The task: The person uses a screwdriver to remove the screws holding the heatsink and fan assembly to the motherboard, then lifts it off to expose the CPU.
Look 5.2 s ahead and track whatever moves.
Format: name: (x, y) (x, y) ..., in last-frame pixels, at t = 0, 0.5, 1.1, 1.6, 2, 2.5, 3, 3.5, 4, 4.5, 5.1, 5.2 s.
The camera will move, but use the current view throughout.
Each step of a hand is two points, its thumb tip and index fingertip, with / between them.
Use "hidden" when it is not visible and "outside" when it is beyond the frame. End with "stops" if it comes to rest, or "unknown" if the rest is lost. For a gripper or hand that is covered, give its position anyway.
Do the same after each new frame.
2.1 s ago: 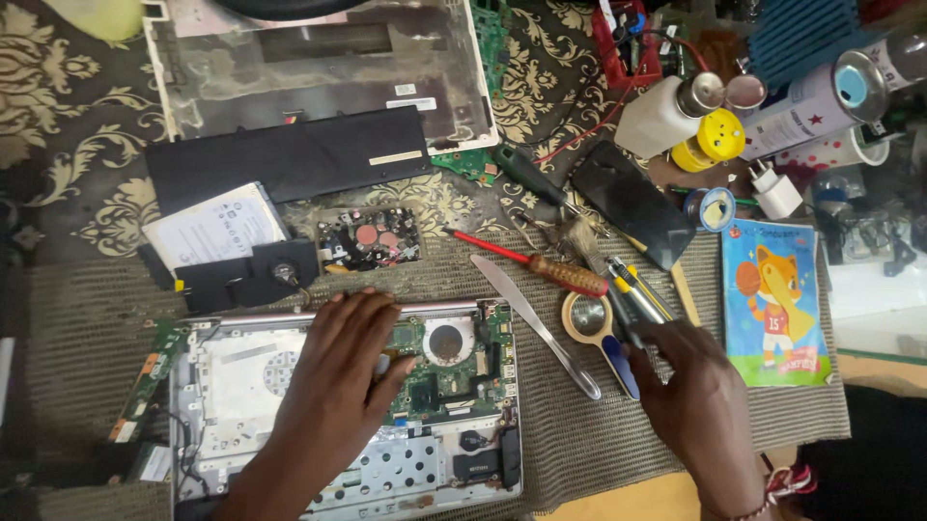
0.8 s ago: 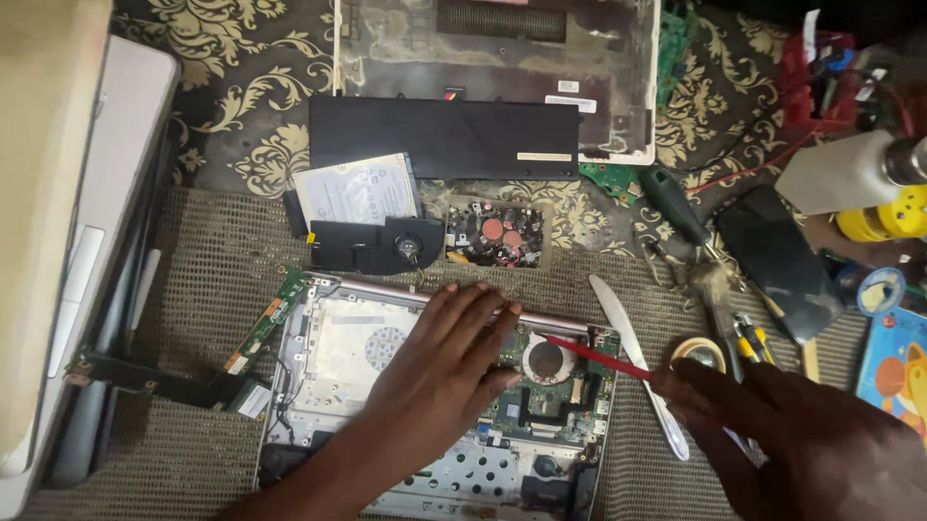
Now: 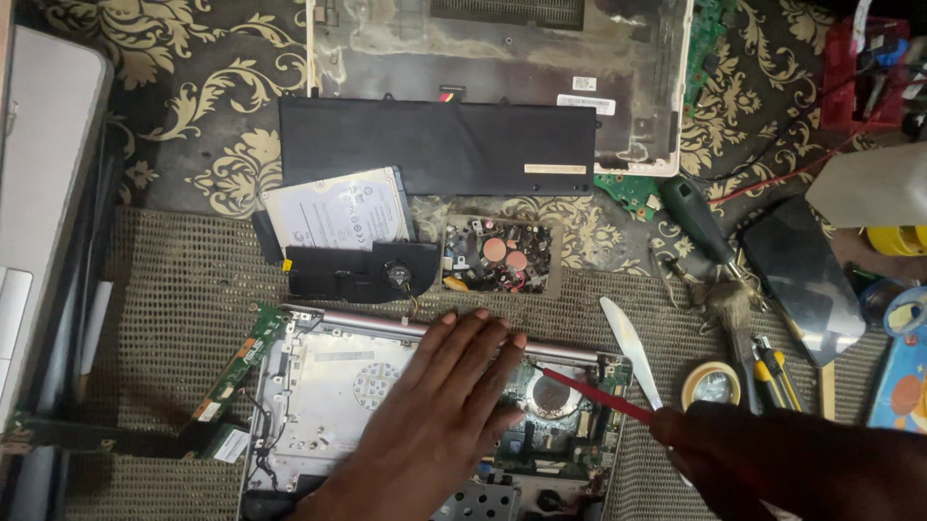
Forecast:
red screwdriver with amber handle: (655, 420) (648, 411) (643, 406) (644, 402) (612, 410) (595, 395) (591, 422) (597, 409) (590, 447) (687, 410) stops
left hand: (528, 413)/(524, 340) (523, 425)/(521, 347) (523, 429)/(522, 356) (522, 429)/(520, 355) (520, 429)/(520, 351) (523, 423)/(520, 350) (509, 434)/(518, 373) (516, 431)/(519, 373) (518, 433)/(520, 374) (533, 451)/(523, 377) (508, 438)/(539, 382) (510, 439)/(539, 381)
right hand: (695, 496)/(668, 430) (666, 437)/(690, 454) (658, 437)/(721, 477) (663, 443)/(698, 445) (628, 382)/(654, 426) (771, 361)/(702, 372) (671, 482)/(701, 407) (764, 439)/(688, 446) outside (884, 429)/(861, 420) (886, 409)/(864, 407) (892, 420)/(865, 417)

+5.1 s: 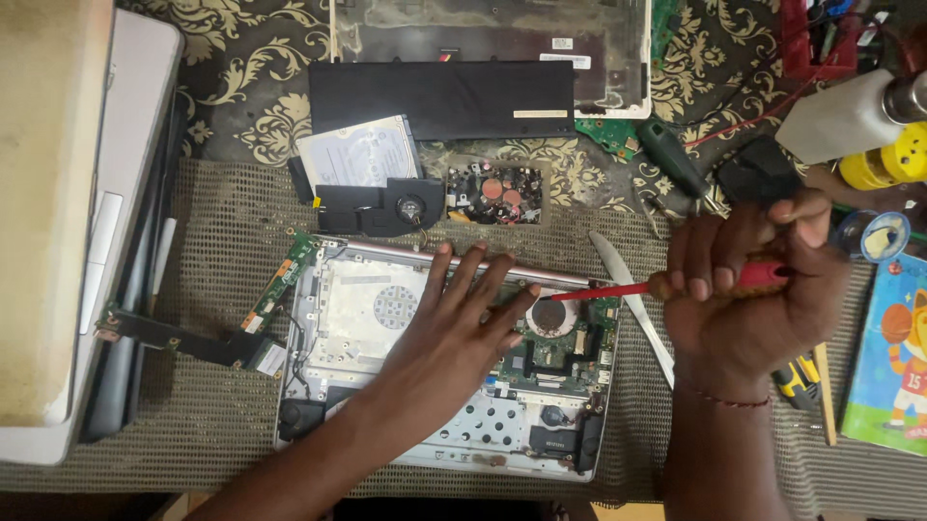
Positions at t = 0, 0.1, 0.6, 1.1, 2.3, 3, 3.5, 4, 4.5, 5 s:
red screwdriver with amber handle: (655, 287) (658, 290) (655, 287) (649, 302) (652, 306) (637, 360) (619, 369) (612, 372) (619, 364) (599, 378)
left hand: (510, 346)/(533, 292) (512, 345)/(534, 291) (522, 345)/(539, 275) (533, 343)/(560, 271) (538, 344)/(557, 266) (535, 346)/(557, 273) (537, 362)/(558, 273) stops
right hand: (794, 229)/(773, 224) (799, 238)/(774, 231) (775, 250)/(750, 246) (666, 321)/(656, 299) (662, 324)/(646, 310) (648, 381)/(643, 362) (627, 387)/(620, 363) (613, 383)/(605, 381) (622, 385)/(623, 364) (595, 394)/(600, 378)

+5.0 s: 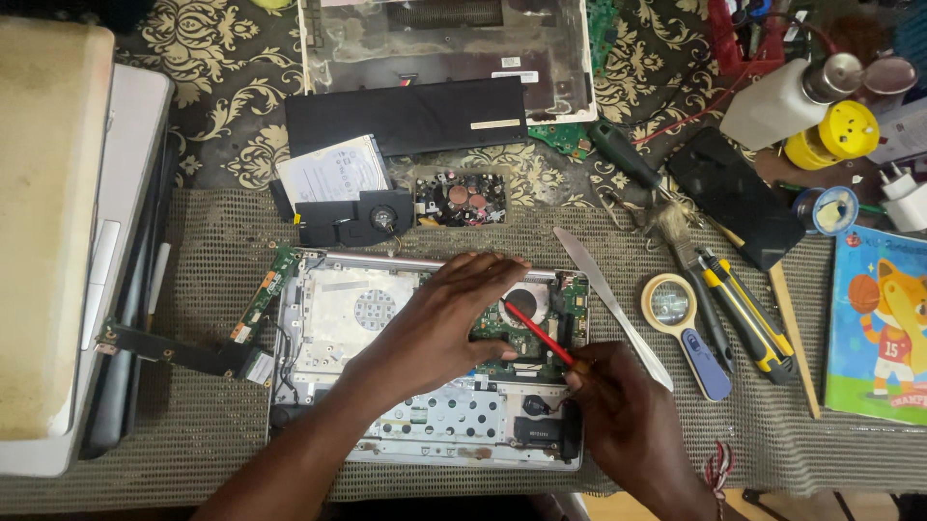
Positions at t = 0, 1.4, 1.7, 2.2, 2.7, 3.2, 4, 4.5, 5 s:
red screwdriver with amber handle: (575, 365) (595, 314) (598, 291) (596, 273) (595, 320) (573, 356) (597, 274) (594, 309) (596, 296)
right hand: (572, 380)/(576, 365) (593, 326)/(587, 307) (602, 292)/(596, 282) (595, 274)/(605, 272) (598, 336)/(595, 325) (574, 366)/(579, 358) (597, 279)/(602, 271) (596, 325)/(594, 305) (599, 301)/(600, 302)

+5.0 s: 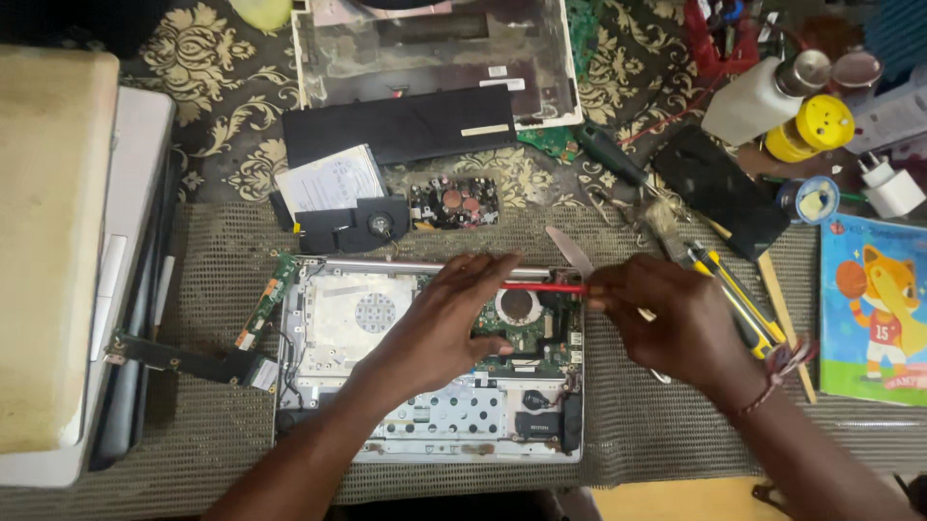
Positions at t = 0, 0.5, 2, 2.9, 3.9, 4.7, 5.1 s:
red screwdriver with amber handle: (587, 289) (585, 275) (510, 254) (514, 229) (504, 235) (540, 202) (449, 186)
left hand: (500, 352)/(518, 252) (504, 349)/(508, 254) (427, 313)/(432, 275) (428, 308)/(414, 261) (483, 321)/(458, 279) (501, 310)/(448, 271) (492, 312)/(448, 272)
right hand: (590, 294)/(591, 295) (590, 276)/(600, 289) (522, 269)/(505, 263) (515, 246)/(499, 240) (496, 254)/(491, 237) (542, 131)/(578, 80) (404, 122)/(408, 84)

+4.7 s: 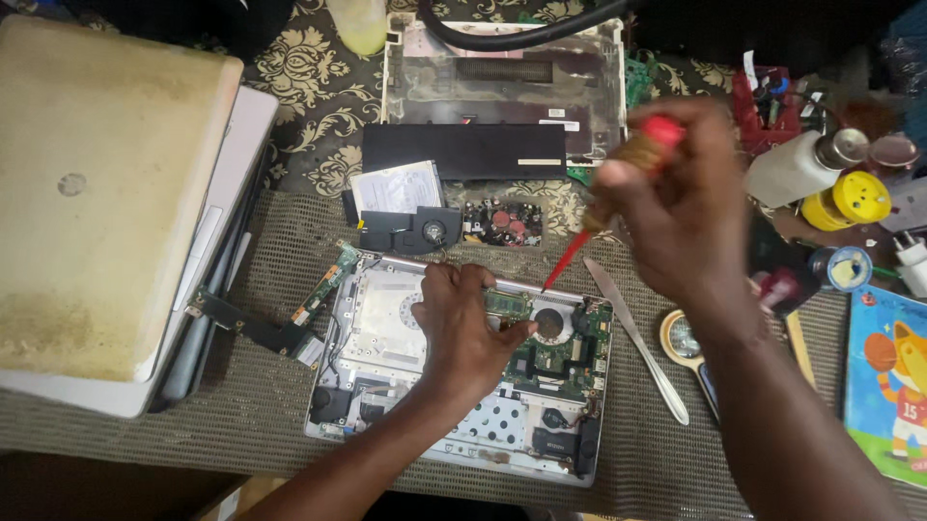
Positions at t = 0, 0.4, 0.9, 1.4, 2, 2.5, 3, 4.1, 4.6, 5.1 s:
red screwdriver with amber handle: (594, 224) (510, 204) (487, 220) (487, 224) (474, 232) (578, 219) (694, 343) (652, 334) stops
left hand: (536, 326)/(492, 283) (528, 327)/(493, 284) (527, 329)/(494, 288) (523, 327)/(493, 287) (523, 328)/(494, 287) (504, 321)/(476, 270) (490, 312)/(478, 272) (493, 330)/(474, 250) (478, 361)/(471, 280) (520, 403)/(565, 311)
right hand: (604, 164)/(642, 125) (482, 145)/(489, 114) (440, 181)/(448, 141) (441, 205)/(440, 164) (420, 199)/(415, 179) (569, 141)/(582, 103) (737, 382)/(756, 374) (640, 395)/(629, 379) stops

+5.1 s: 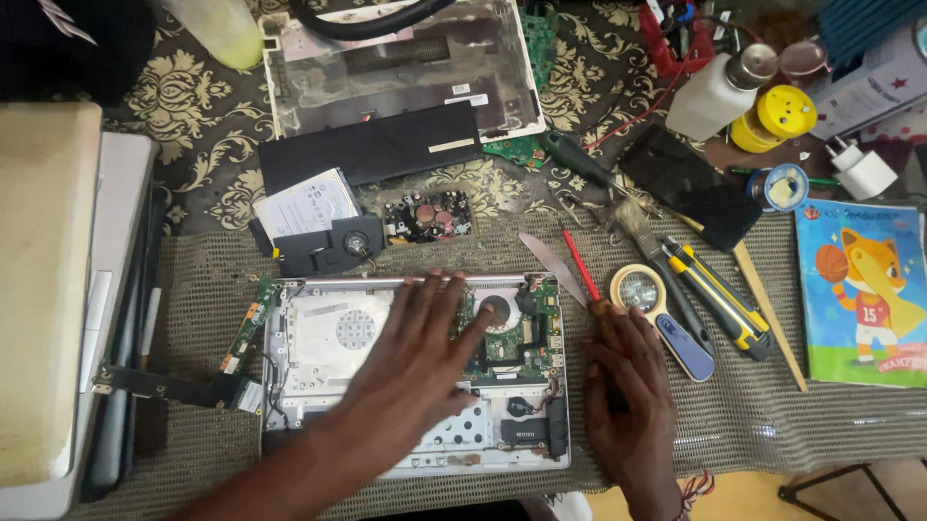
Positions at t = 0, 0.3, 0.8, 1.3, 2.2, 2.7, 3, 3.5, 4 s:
left hand: (478, 403)/(495, 303) (396, 422)/(446, 315) (400, 378)/(448, 316) (398, 365)/(460, 313) (479, 411)/(511, 304) (481, 397)/(520, 301) (478, 395)/(525, 302) (477, 401)/(489, 294) (468, 384)/(467, 317)
right hand: (598, 366)/(583, 348) (597, 365)/(586, 341) (592, 368)/(585, 342) (593, 372)/(580, 347) (593, 370)/(580, 352) (593, 368)/(580, 349) (593, 365)/(580, 351) (594, 364)/(579, 343) (629, 362)/(620, 344)

